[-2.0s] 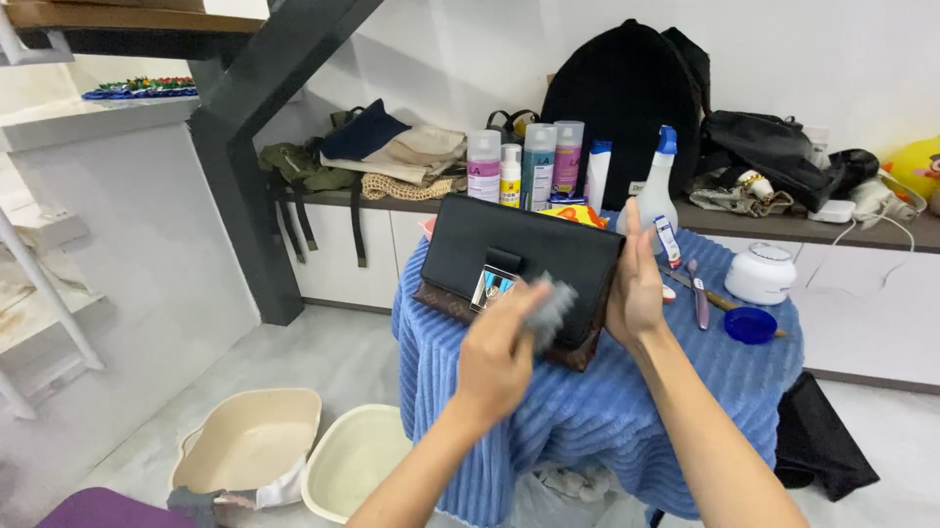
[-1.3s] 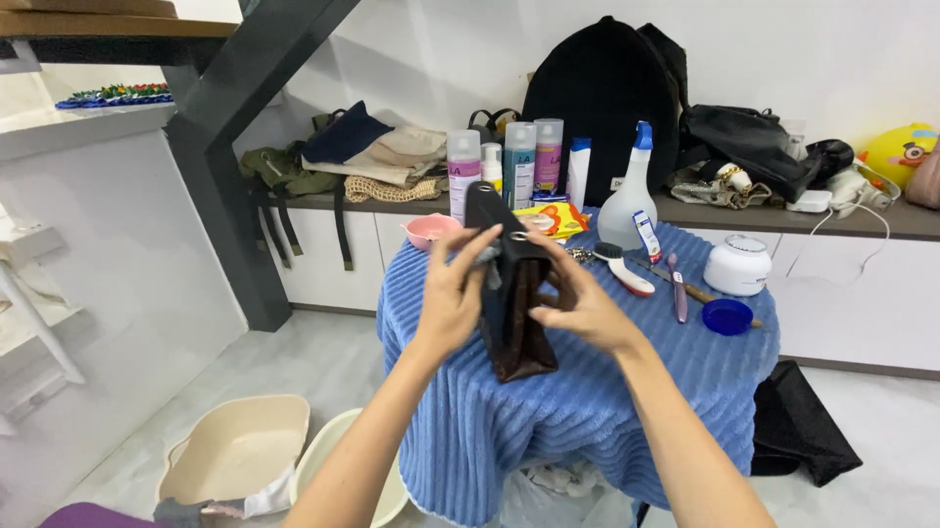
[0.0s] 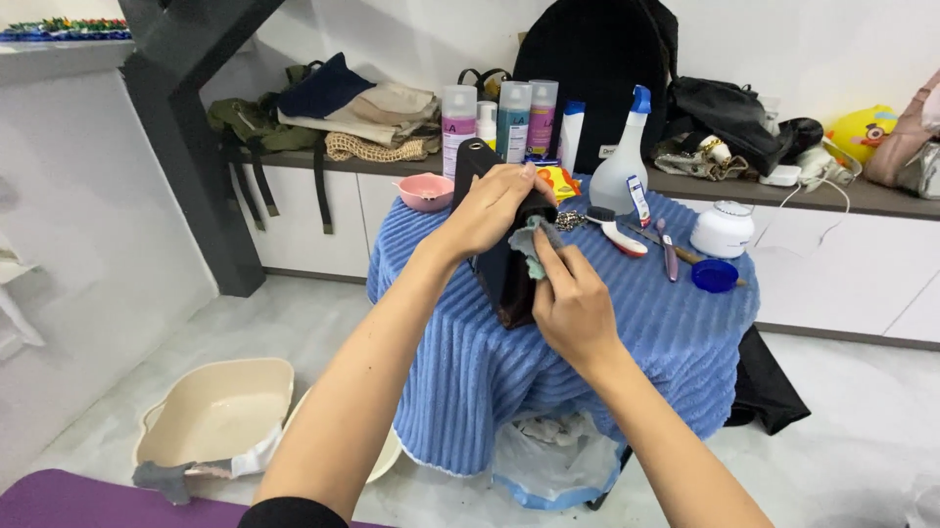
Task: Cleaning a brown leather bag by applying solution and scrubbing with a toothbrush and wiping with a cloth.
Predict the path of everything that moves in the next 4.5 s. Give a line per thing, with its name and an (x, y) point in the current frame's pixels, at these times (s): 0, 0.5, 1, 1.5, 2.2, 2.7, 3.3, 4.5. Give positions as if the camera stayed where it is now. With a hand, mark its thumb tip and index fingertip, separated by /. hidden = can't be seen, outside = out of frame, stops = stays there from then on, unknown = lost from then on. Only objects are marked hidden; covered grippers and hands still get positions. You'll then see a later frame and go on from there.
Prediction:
small grey-green wiping cloth: (532, 243) (540, 299) (536, 235) (535, 288) (520, 316) (543, 287) (587, 282) (538, 202)
left hand: (533, 166)/(554, 190) (530, 170)/(543, 197) (536, 167)/(544, 193) (537, 167)/(546, 195) (537, 168)/(545, 197) (537, 170)/(547, 198) (537, 175)/(547, 193) (507, 164)/(547, 177)
right hand: (552, 272)/(535, 231) (552, 311)/(541, 304) (554, 265)/(537, 219) (543, 306)/(527, 291) (552, 326)/(518, 312) (547, 309)/(528, 299) (582, 317)/(567, 297) (556, 198)/(550, 196)

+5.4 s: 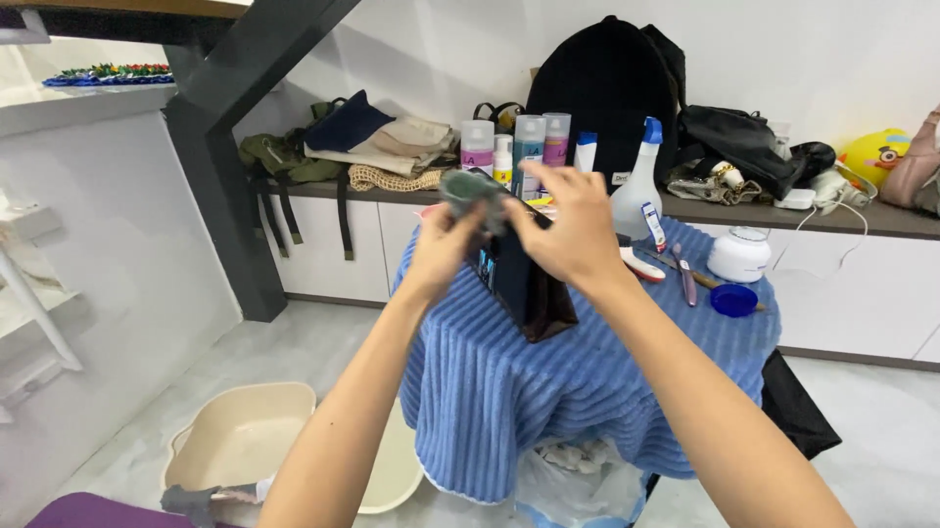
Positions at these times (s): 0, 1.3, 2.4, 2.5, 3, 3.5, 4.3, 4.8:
brown leather handbag with black flap: (520, 273) (548, 284) (540, 284) (541, 284) (542, 278) (561, 284) (544, 282) (560, 277)
small grey-green wiping cloth: (473, 197) (510, 252) (504, 291) (505, 300) (484, 321) (514, 257) (483, 334) (535, 280)
left hand: (480, 211)/(479, 204) (497, 244)/(503, 248) (521, 290)/(497, 285) (519, 304)/(494, 297) (484, 335)/(482, 318) (547, 246)/(534, 230) (495, 337)/(494, 327) (530, 253)/(524, 239)
right hand: (510, 205)/(519, 167) (551, 194)/(525, 184) (525, 211)/(527, 237) (528, 212)/(531, 237) (529, 215)/(544, 240) (534, 213)/(539, 236) (527, 213)/(531, 233) (530, 208)/(531, 228)

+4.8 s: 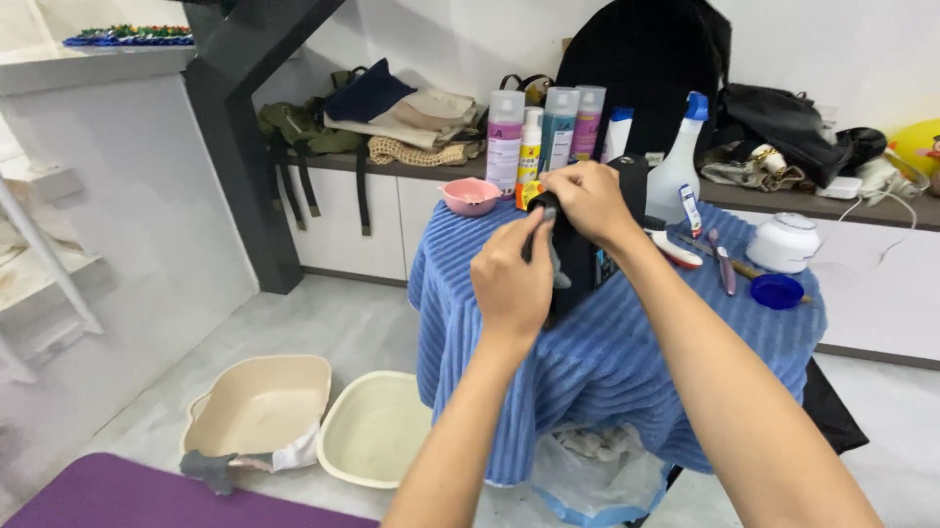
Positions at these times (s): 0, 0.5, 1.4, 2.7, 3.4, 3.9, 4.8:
brown leather handbag with black flap: (576, 252) (573, 250) (576, 246) (604, 223) (556, 232) (548, 272) (575, 274)
small grey-green wiping cloth: (552, 252) (552, 311) (537, 277) (492, 311) (493, 272) (458, 257) (549, 246)
left hand: (548, 224)/(543, 209) (549, 296)/(538, 308) (545, 302)/(524, 248) (474, 299)/(464, 295) (503, 247)/(490, 216) (457, 213)/(434, 244) (544, 256)/(519, 209)
right hand: (549, 180)/(549, 201) (551, 182)/(551, 203) (553, 178)/(548, 196) (635, 101)/(621, 118) (519, 146)/(524, 162) (611, 277)/(599, 253) (656, 237)/(607, 262)

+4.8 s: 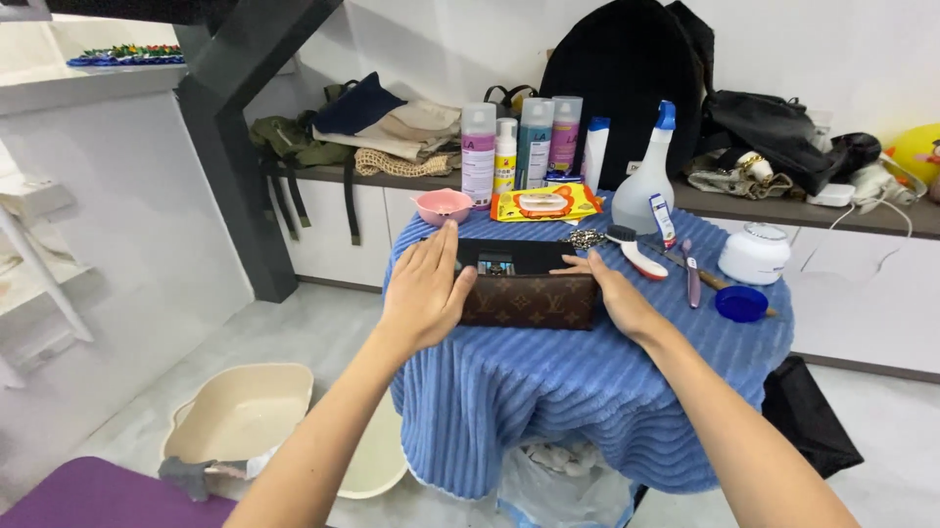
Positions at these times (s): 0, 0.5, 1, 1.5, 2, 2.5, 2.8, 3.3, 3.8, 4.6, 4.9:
brown leather handbag with black flap: (514, 287) (497, 278) (503, 283) (502, 286) (503, 283) (504, 284) (507, 284) (506, 283) (502, 285) (499, 260) (504, 261)
small grey-green wiping cloth: (488, 259) (535, 254) (526, 307) (405, 297) (428, 297) (446, 292) (485, 287) (608, 315) (511, 320) (563, 253) (568, 255)
left hand: (472, 270)/(453, 224) (614, 294)/(582, 245) (513, 309)/(527, 267) (390, 299)/(420, 260) (415, 298)/(430, 247) (444, 295)/(454, 259) (485, 285)/(494, 268) (603, 319)/(621, 277) (503, 327)/(552, 262) (622, 292)/(648, 260) (578, 292)/(603, 273)
right hand: (588, 252)/(547, 276) (595, 263)/(567, 258) (562, 287)/(555, 282) (561, 280)/(554, 280) (604, 248)/(550, 283) (606, 243)/(552, 280) (606, 245)/(553, 274) (629, 231)/(567, 244) (603, 302)/(590, 240) (596, 270)/(589, 270) (600, 259)/(592, 252)

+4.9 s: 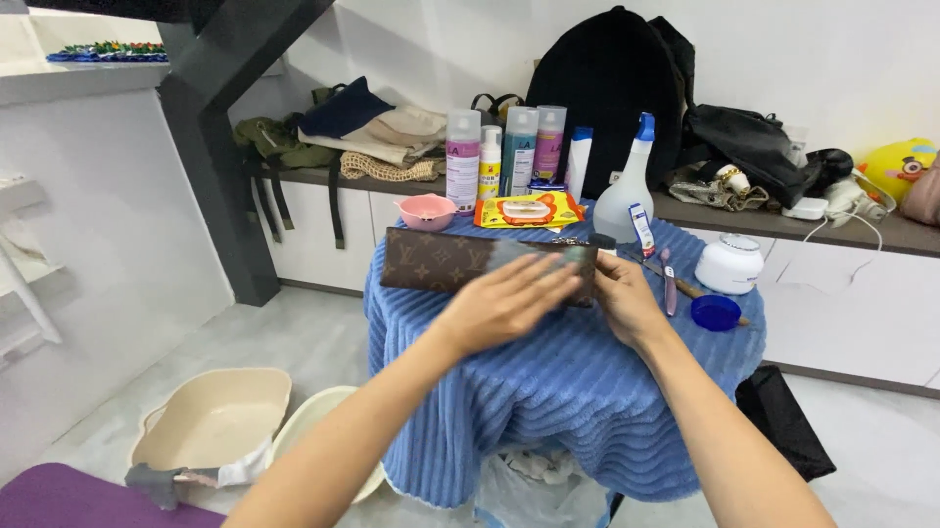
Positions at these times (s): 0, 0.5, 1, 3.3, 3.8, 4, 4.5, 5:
brown leather handbag with black flap: (485, 264) (500, 253) (482, 267) hidden hidden hidden (528, 302) (492, 307)
small grey-green wiping cloth: (546, 258) (388, 234) (516, 249) (239, 353) (286, 380) (292, 391) stops
left hand: (555, 295)/(580, 276) (377, 260)/(399, 230) (578, 269)/(586, 225) (243, 353)/(228, 345) (273, 379)/(260, 385) (267, 357)/(257, 359) (305, 241)/(315, 224) (416, 252)/(415, 252)

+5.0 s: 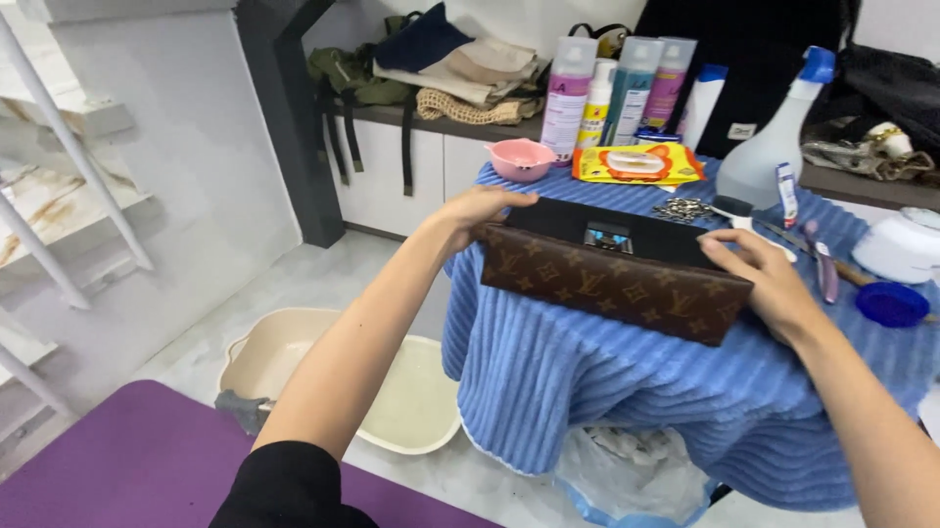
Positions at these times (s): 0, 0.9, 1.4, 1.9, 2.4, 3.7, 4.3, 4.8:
brown leather handbag with black flap: (614, 270) (637, 207) (641, 212) (656, 148) (683, 150) (638, 177) (610, 242) (597, 270)
left hand: (532, 197)/(518, 199) (593, 189)/(546, 69) (618, 247)/(668, 245) (610, 3)/outside (529, 134)/(535, 146) (498, 214)/(493, 206) (502, 191)/(498, 197) (520, 169)/(501, 171)
right hand: (710, 246)/(700, 243) (684, 256)/(710, 217) (663, 289)/(702, 228) (696, 227)/(741, 209) (755, 206)/(705, 229) (769, 228)/(756, 211) (789, 188)/(717, 204) (746, 220)/(740, 234)

